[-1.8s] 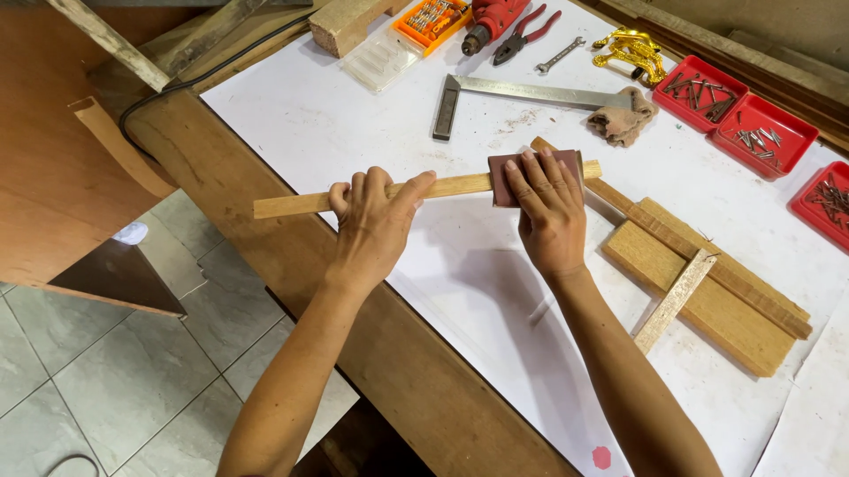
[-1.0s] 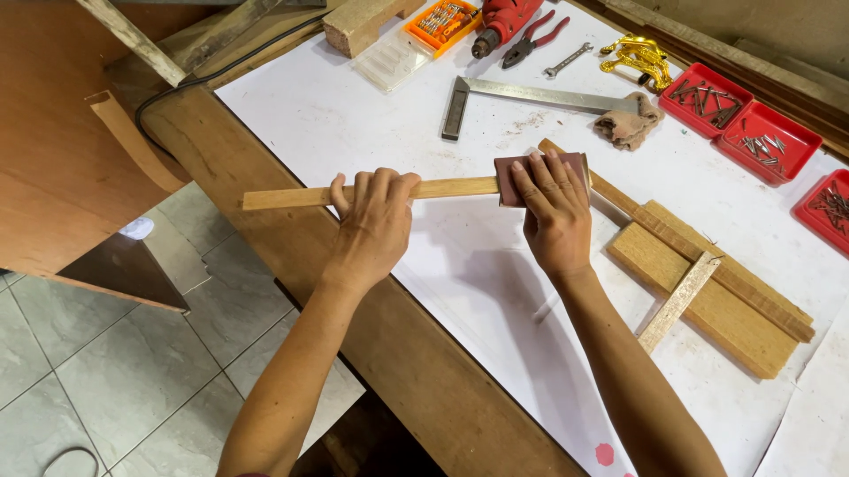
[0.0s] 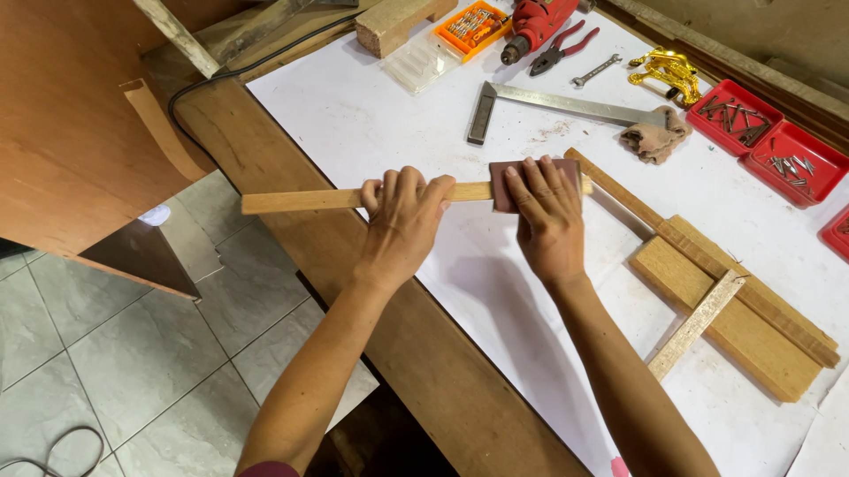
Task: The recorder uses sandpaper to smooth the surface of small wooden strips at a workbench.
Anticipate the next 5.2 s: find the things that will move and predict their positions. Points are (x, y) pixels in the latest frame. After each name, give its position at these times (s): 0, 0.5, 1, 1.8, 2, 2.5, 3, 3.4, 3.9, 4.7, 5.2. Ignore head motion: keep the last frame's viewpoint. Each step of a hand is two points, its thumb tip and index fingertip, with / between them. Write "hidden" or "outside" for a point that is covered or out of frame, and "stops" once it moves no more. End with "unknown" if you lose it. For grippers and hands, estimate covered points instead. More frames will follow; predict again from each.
long light wooden strip: (417, 193) (431, 196) (398, 184) (365, 105) (363, 105) (366, 108) (359, 117) stops
folded maroon sandpaper: (535, 186) (510, 187) (466, 168) (412, 78) (407, 76) (408, 73) (428, 75) (472, 110) (546, 150) (755, 278) outside
left hand: (445, 204)/(451, 185) (454, 204)/(457, 183) (415, 190)/(415, 168) (378, 104)/(376, 93) (374, 103)/(373, 95) (368, 112)/(374, 101) (399, 111)/(387, 72) (444, 131)/(446, 93) (520, 178)/(515, 141) (698, 305)/(708, 262) (811, 395)/(832, 366)
right hand: (523, 195)/(507, 173) (497, 199)/(483, 171) (455, 183)/(441, 156) (410, 100)/(391, 68) (411, 94)/(387, 66) (410, 93)/(386, 66) (426, 92)/(405, 62) (463, 125)/(449, 96) (528, 168)/(525, 134) (707, 280)/(726, 245) (831, 391)/outside

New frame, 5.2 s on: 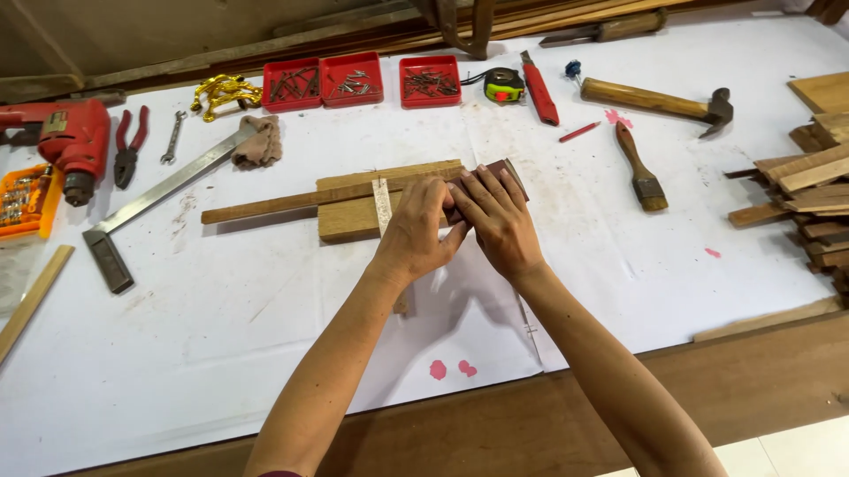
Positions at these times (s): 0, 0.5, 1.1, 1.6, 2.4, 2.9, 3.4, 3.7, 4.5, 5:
folded maroon sandpaper: (484, 192) (563, 180) (602, 151) (595, 154) (591, 156) (602, 165) stops
left hand: (464, 224)/(448, 202) (542, 211)/(532, 186) (584, 178)/(577, 152) (577, 176)/(569, 153) (569, 182)/(568, 156) (550, 188)/(552, 150) (514, 214)/(511, 180) (491, 238)/(487, 208) (535, 240)/(540, 215) (715, 232)/(731, 209)
right hand: (471, 210)/(455, 183) (560, 202)/(541, 169) (606, 177)/(590, 137) (595, 178)/(581, 141) (598, 182)/(582, 144) (571, 181)/(562, 142) (531, 204)/(517, 170) (504, 230)/(490, 199) (556, 236)/(549, 204) (729, 238)/(750, 197)

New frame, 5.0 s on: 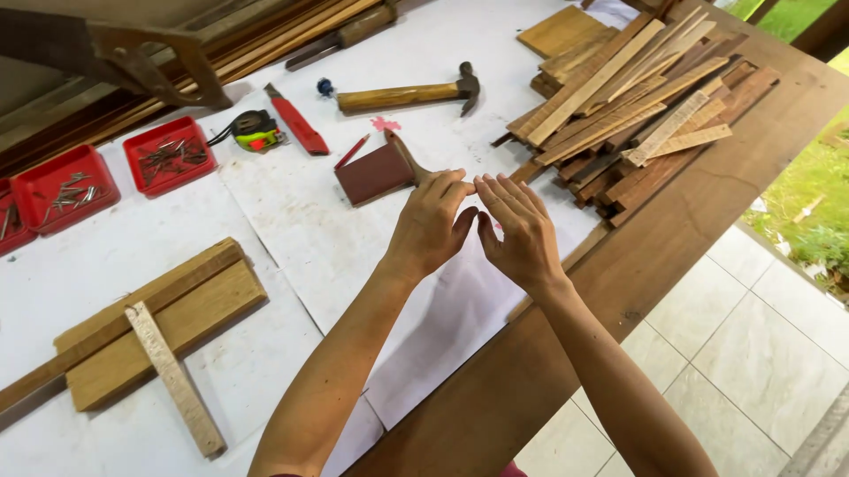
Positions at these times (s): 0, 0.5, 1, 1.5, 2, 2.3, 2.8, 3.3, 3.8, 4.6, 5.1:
short flat wooden strip: hidden hidden hidden hidden hidden hidden hidden (560, 126) (480, 143) (433, 156) (433, 160)
left hand: (471, 211)/(472, 188) (581, 154)/(589, 133) (595, 162)/(621, 120) (598, 133)/(612, 122) (599, 143)/(605, 133) (601, 138)/(609, 129) (594, 147)/(601, 138) (532, 138)/(552, 118) (448, 152)/(459, 139) (398, 192)/(397, 148) (386, 196)/(374, 155)
right hand: (481, 214)/(475, 176) (592, 160)/(597, 121) (644, 137)/(637, 110) (641, 139)/(635, 114) (627, 142)/(623, 114) (626, 144)/(621, 116) (630, 141)/(623, 115) (571, 135)/(562, 112) (479, 153)/(471, 132) (429, 171)/(410, 150) (430, 174)/(414, 157)

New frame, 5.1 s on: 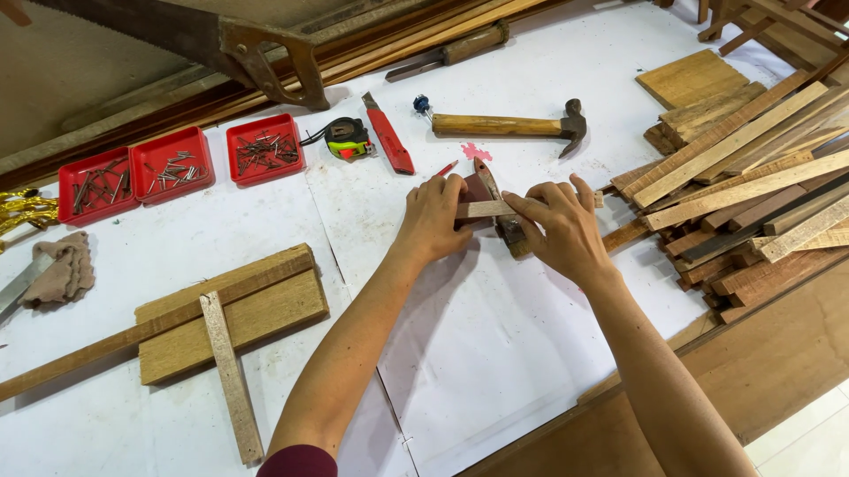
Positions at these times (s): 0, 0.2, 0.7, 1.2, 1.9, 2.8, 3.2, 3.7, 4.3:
folded maroon sandpaper: (460, 205) (453, 195) (452, 177) (441, 191) (361, 228) (224, 302) (186, 319) (123, 360) (62, 397)
short flat wooden strip: (525, 205) (532, 202) (542, 198) (507, 205) (403, 232) (246, 299) (163, 332) (107, 369) (1, 441)
left hand: (465, 231)/(461, 189) (463, 225)/(452, 187) (463, 205)/(449, 163) (447, 224)/(441, 188) (360, 263)/(369, 229) (222, 345)/(219, 313) (185, 367)/(178, 332) (112, 411)/(104, 377) (40, 457)/(29, 422)
right hand: (519, 220)/(505, 200) (527, 213)/(515, 194) (537, 208)/(543, 185) (500, 216)/(502, 195) (403, 239)/(409, 216) (260, 304)/(255, 285) (212, 331)/(196, 313) (178, 351)/(145, 317) (99, 397)/(47, 356)

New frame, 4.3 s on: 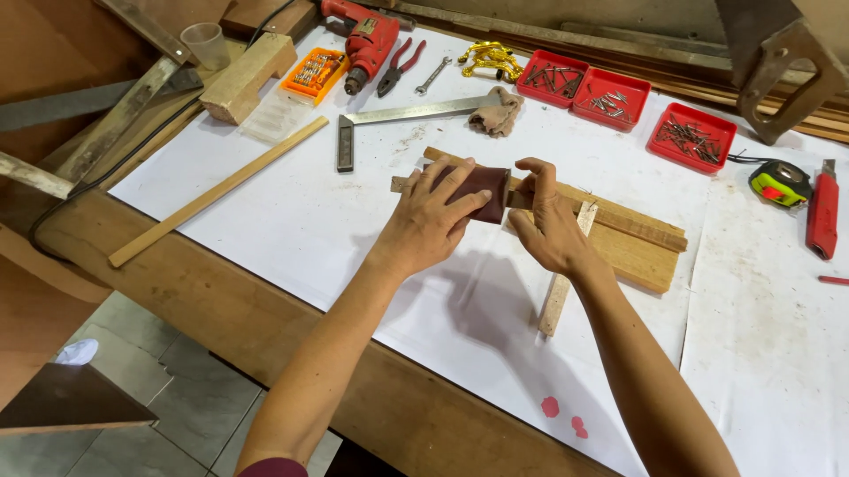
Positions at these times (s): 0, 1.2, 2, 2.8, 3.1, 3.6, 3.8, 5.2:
folded maroon sandpaper: (470, 192) (422, 190) (370, 192) (343, 205) (374, 199) (411, 199) (438, 204) (556, 215)
short flat wooden strip: (464, 193) (421, 198) (351, 208) (333, 218) (342, 220) (377, 209) (406, 215) (523, 216)
left hand: (467, 220)/(485, 196) (383, 218)/(378, 202) (322, 233)/(314, 216) (305, 245)/(295, 228) (311, 244)/(307, 222) (347, 224)/(350, 220) (381, 232)/(379, 220) (501, 227)/(501, 200)
right hand: (519, 215)/(524, 167) (433, 211)/(409, 180) (378, 213)/(358, 183) (353, 223)/(330, 196) (385, 217)/(364, 190) (415, 215)/(399, 191) (443, 218)/(429, 193) (549, 239)/(548, 204)

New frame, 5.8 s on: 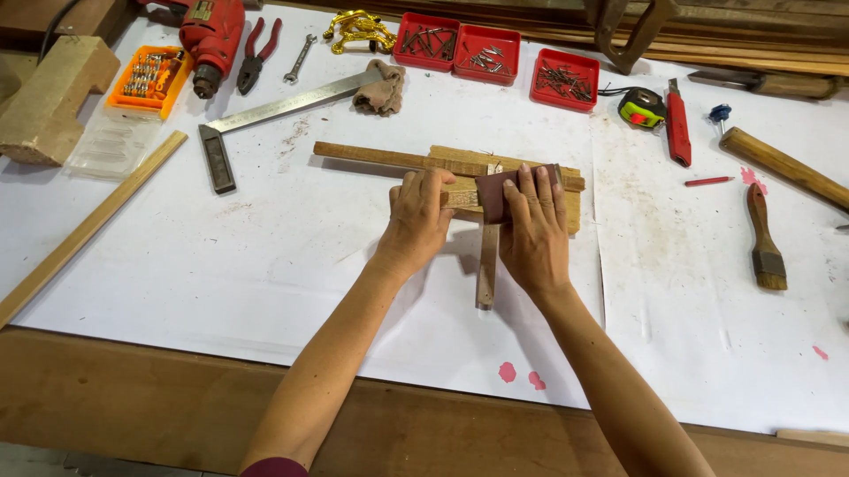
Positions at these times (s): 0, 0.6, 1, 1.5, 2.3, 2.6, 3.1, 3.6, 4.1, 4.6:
folded maroon sandpaper: (517, 193) (556, 202) (614, 218) (679, 257) (690, 263) (689, 260) (678, 266) (668, 263) (629, 255) (621, 258)
short flat wooden strip: (478, 197) (550, 203) (605, 221) (665, 259) (661, 267) (656, 265) (649, 266) (662, 269) (687, 275) (697, 276)
left hand: (451, 211)/(453, 181) (511, 210)/(516, 186) (563, 222)/(575, 205) (620, 254)/(638, 245) (667, 289)/(660, 269) (678, 291)/(677, 276) (670, 289)/(685, 269) (663, 286)/(664, 267) (629, 280)/(631, 260) (612, 279)/(628, 268)
right hand: (508, 212)/(509, 182) (551, 222)/(545, 189) (609, 238)/(605, 205) (668, 283)/(667, 243) (686, 291)/(691, 257) (695, 290)/(714, 264) (716, 306)/(754, 247) (706, 303)/(715, 267) (681, 305)/(685, 266) (695, 308)/(699, 272)

